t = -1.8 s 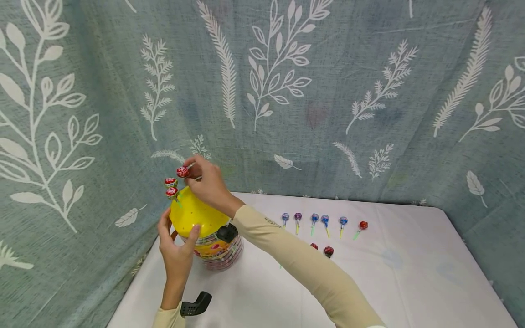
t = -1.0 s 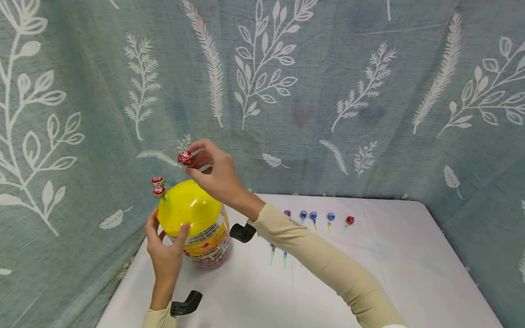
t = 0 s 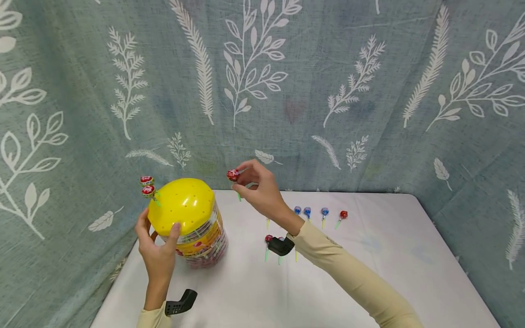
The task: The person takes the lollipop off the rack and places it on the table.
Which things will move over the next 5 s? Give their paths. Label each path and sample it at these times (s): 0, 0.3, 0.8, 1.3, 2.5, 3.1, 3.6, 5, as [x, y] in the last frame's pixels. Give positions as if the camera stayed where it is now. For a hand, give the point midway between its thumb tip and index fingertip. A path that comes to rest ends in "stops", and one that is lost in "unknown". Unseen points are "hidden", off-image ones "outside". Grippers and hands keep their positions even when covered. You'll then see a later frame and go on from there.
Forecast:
red lollipop with green stick: [233, 175] [248, 183] [273, 195] [297, 210] [323, 237] [325, 241] hidden hidden
right hand: [226, 178] [240, 185] [264, 198] [287, 213] [313, 239] [316, 241] [306, 232] [238, 199]

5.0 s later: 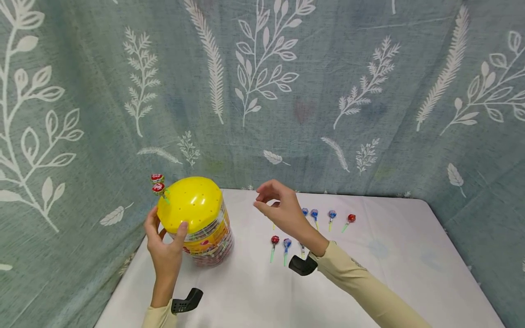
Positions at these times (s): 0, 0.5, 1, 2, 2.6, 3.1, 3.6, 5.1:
red and green wrapped lollipop: [158, 190] [158, 190] [158, 190] hidden [176, 178] [204, 178] [230, 181] [300, 214]
right hand: [246, 199] [217, 190] [182, 188] [148, 183] [168, 181] [196, 180] [222, 185] [291, 217]

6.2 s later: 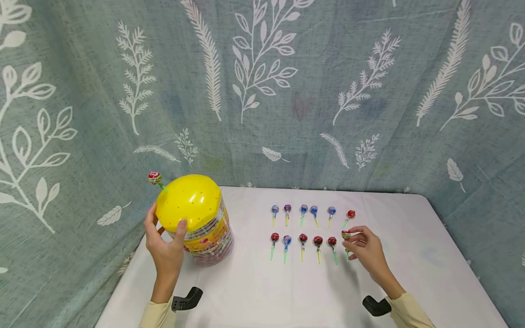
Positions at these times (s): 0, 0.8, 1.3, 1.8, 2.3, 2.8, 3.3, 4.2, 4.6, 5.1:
red and green wrapped lollipop: [346, 235] [351, 245] hidden hidden hidden [351, 246] stops
right hand: [335, 236] [341, 245] [337, 235] [313, 221] [290, 209] [269, 206] [240, 197] [194, 180] [167, 178] [144, 182]

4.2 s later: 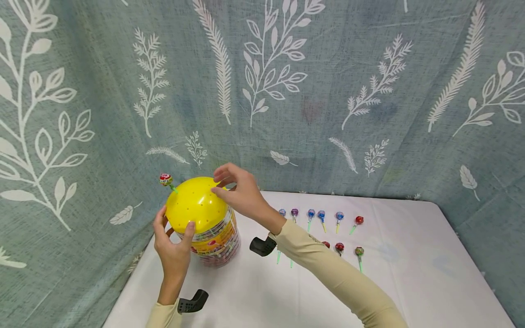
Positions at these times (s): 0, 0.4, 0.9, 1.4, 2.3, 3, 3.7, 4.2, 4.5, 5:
red and green wrapped lollipop: [165, 179] [165, 179] [165, 179] [168, 178] [205, 170] [245, 173] [273, 184] [294, 193] [309, 197] [335, 207]
right hand: [204, 182] [178, 179] [156, 183] [159, 180] [196, 171] [236, 175] [265, 186] [285, 195] [299, 200] [324, 209]

